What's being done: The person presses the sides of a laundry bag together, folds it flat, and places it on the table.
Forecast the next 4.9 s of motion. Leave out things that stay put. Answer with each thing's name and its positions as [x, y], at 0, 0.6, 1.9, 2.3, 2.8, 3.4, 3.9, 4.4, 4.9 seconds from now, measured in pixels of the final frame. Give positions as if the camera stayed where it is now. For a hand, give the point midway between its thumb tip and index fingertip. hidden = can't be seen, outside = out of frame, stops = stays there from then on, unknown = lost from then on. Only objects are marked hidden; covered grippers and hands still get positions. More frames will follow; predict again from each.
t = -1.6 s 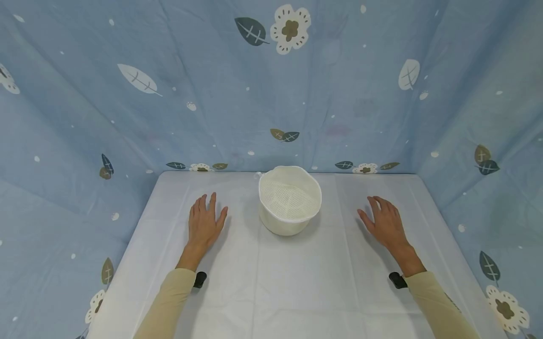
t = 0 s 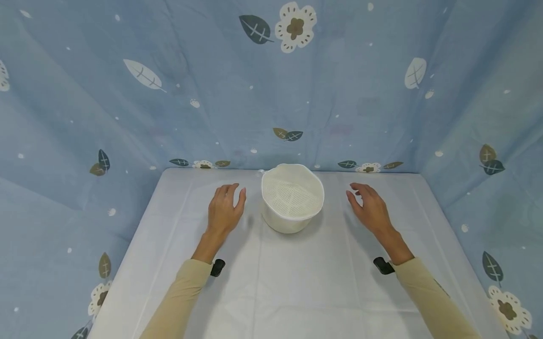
white mesh laundry bag: [292, 199] [292, 199] [294, 201] [297, 206] [301, 212] [308, 223] [308, 228] [307, 232] [305, 234]
left hand: [239, 189] [252, 187] [265, 191] [267, 195] [271, 203] [276, 213] [276, 218] [276, 223] [275, 226]
right hand: [350, 191] [334, 187] [321, 191] [325, 195] [331, 203] [338, 214] [337, 221] [335, 224] [332, 228]

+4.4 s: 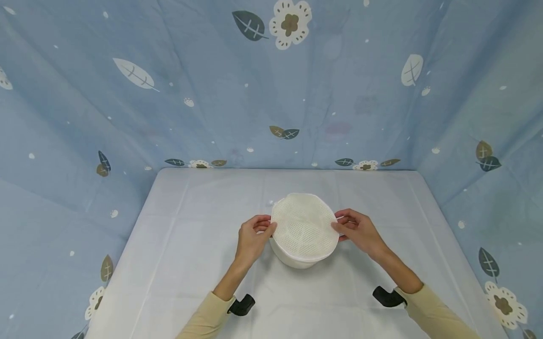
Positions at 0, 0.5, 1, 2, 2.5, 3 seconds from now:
left hand: [272, 223] [272, 226] [271, 230] [286, 239] stops
right hand: [332, 223] [330, 227] [327, 232] [314, 239] [310, 242] [310, 241]

